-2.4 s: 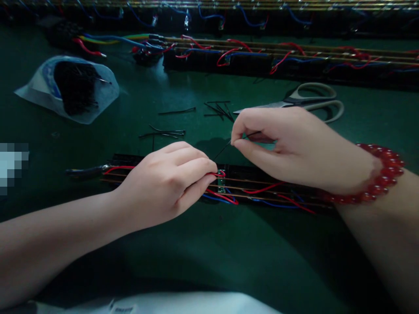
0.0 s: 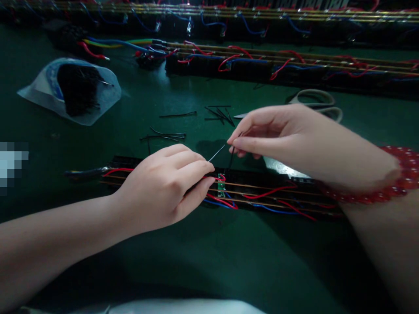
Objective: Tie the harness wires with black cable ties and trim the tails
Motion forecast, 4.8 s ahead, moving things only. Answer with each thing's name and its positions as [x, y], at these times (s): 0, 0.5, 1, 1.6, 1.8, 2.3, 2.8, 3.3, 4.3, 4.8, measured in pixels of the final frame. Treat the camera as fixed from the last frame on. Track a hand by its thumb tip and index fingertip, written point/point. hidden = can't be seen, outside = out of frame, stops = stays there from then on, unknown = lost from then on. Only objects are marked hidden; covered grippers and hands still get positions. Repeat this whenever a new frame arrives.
black cable tie: [233, 151] [245, 122] [234, 139] [221, 159] [234, 172] [240, 189] [222, 167] [220, 164] hidden hidden
black cable tie: [217, 153] [219, 148] [191, 128] [214, 144] [203, 141] [225, 142] hidden hidden [220, 158] [220, 158]
left hand: [208, 178]/[213, 173] [203, 171]/[214, 169] [179, 135]/[200, 134] [201, 165]/[210, 160] [199, 162]/[210, 149] [204, 167]/[212, 163] [202, 168]/[205, 170] [201, 170]/[203, 173] [210, 175]/[210, 181] [210, 175]/[209, 181]
right hand: [229, 142]/[232, 146] [247, 106]/[250, 112] [247, 114]/[248, 106] [235, 173]/[227, 181] [243, 183]/[227, 189] [239, 185]/[223, 196] [236, 166]/[225, 173] [235, 160]/[226, 162] [269, 206]/[263, 213] [260, 209]/[258, 224]

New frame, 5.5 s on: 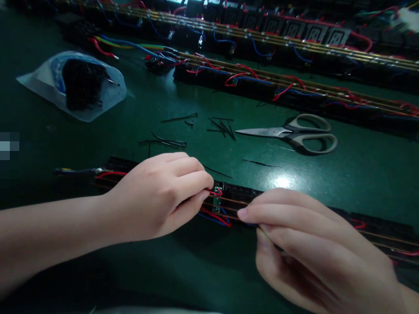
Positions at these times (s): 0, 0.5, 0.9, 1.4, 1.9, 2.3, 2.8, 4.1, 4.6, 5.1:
black cable tie: hidden hidden hidden hidden hidden [230, 181] [229, 198] [230, 196] stops
left hand: [206, 189]/[206, 193] [205, 189]/[207, 191] [205, 193]/[211, 192] [206, 197]/[210, 192] [211, 206]/[214, 187] [208, 213]/[230, 186] [198, 209]/[234, 195] [199, 211]/[230, 195] [203, 213]/[231, 197] [200, 210]/[228, 189]
right hand: [252, 226]/[255, 248] [233, 221]/[232, 239] [229, 219]/[230, 235] [229, 219]/[224, 226] [231, 209]/[232, 220] [229, 206]/[231, 220] [236, 202]/[236, 218] [239, 199]/[234, 203] [237, 197]/[230, 198] [237, 199]/[227, 197]

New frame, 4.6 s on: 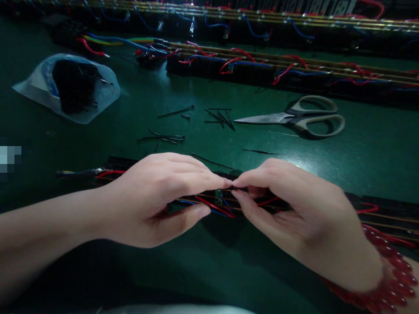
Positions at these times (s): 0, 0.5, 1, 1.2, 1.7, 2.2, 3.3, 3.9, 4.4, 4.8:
black cable tie: [231, 187] [231, 185] [229, 185] [229, 185] [229, 189] [227, 190] [227, 194] [227, 195] [232, 199] [226, 192]
left hand: [205, 205]/[233, 188] [201, 203]/[228, 179] [204, 195]/[226, 179] [206, 194]/[223, 183] [214, 206]/[219, 185] [214, 205]/[218, 189] [212, 202]/[219, 190] [212, 203]/[222, 189] [212, 201]/[218, 189] [212, 201]/[224, 188]
right hand: [239, 187]/[232, 188] [239, 189]/[228, 188] [241, 188]/[234, 193] [241, 191]/[236, 197] [240, 196]/[238, 204] [239, 194]/[238, 205] [233, 196]/[231, 200] [234, 194]/[226, 195] [237, 195]/[238, 212] [235, 195]/[228, 198]

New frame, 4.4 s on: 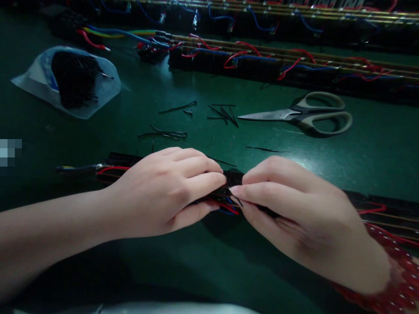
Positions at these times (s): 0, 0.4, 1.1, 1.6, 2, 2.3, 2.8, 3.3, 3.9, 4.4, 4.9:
black cable tie: [236, 197] [229, 190] [228, 183] [227, 185] [228, 189] [230, 188] [230, 189] [230, 189] [229, 193] [228, 190] [230, 189]
left hand: [215, 199]/[221, 187] [215, 198]/[227, 186] [217, 208]/[227, 188] [218, 207]/[226, 187] [215, 206]/[224, 187] [214, 205]/[225, 187] [212, 207]/[225, 187] [212, 207]/[227, 187] [215, 201]/[225, 187] [215, 197]/[222, 185] [212, 200]/[228, 188]
right hand: [241, 192]/[242, 210] [239, 193]/[232, 196] [236, 201]/[224, 209] [235, 201]/[227, 210] [234, 199]/[232, 208] [238, 194]/[233, 201] [243, 192]/[236, 195] [238, 188]/[234, 193] [237, 197]/[237, 203] [238, 197]/[234, 195] [245, 193]/[241, 207]

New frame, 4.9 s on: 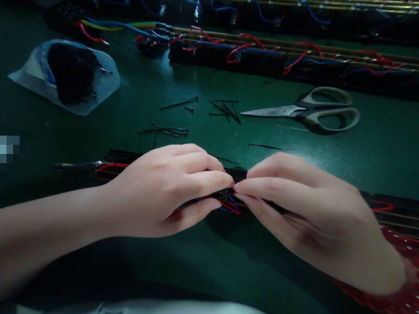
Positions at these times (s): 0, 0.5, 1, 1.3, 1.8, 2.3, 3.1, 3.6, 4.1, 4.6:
black cable tie: [232, 188] [238, 186] [242, 186] [243, 185] [240, 186] [236, 182] [229, 184] [228, 186] [226, 190] [227, 187]
left hand: [213, 198]/[230, 186] [210, 195]/[230, 188] [213, 195]/[232, 186] [213, 193]/[229, 183] [214, 190]/[228, 184] [209, 193]/[228, 189] [214, 208]/[215, 212] [213, 213]/[220, 214] [207, 205]/[221, 210] [213, 209]/[223, 212]
right hand: [248, 191]/[244, 206] [254, 191]/[241, 202] [253, 187]/[245, 194] [257, 185]/[252, 190] [254, 185]/[250, 193] [249, 184]/[240, 187] [245, 186]/[232, 186] [249, 186]/[234, 188] [247, 186]/[230, 187] [251, 183]/[235, 187]

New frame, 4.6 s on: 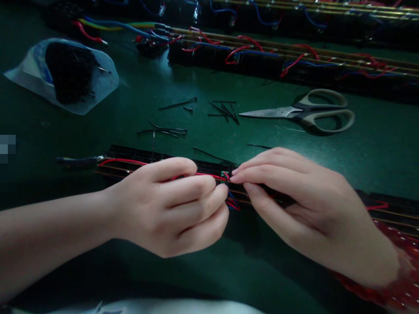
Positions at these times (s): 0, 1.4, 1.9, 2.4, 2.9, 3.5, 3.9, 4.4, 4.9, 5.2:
black cable tie: [226, 187] hidden hidden [236, 194] [236, 194] [236, 194] [229, 197] [231, 196] [239, 197] [234, 164]
black cable tie: [214, 156] [214, 156] [214, 156] [219, 157] [222, 135] [248, 155] [288, 153] [273, 158] [279, 164] [282, 166]
left hand: [212, 209]/[222, 212] [220, 209]/[225, 191] [218, 198]/[229, 190] [214, 174]/[204, 158] [214, 174]/[210, 149] [215, 194]/[232, 166] [211, 194]/[214, 191] [211, 199]/[225, 191] [210, 202]/[231, 190] [210, 194]/[232, 177]
right hand: [250, 183]/[234, 187] [237, 202]/[232, 216] [253, 196]/[242, 213] [284, 177]/[259, 184] [299, 147]/[265, 170] [261, 165]/[237, 143] [259, 166]/[239, 154] [258, 165]/[238, 160] [259, 167]/[238, 160] [260, 163]/[237, 159]

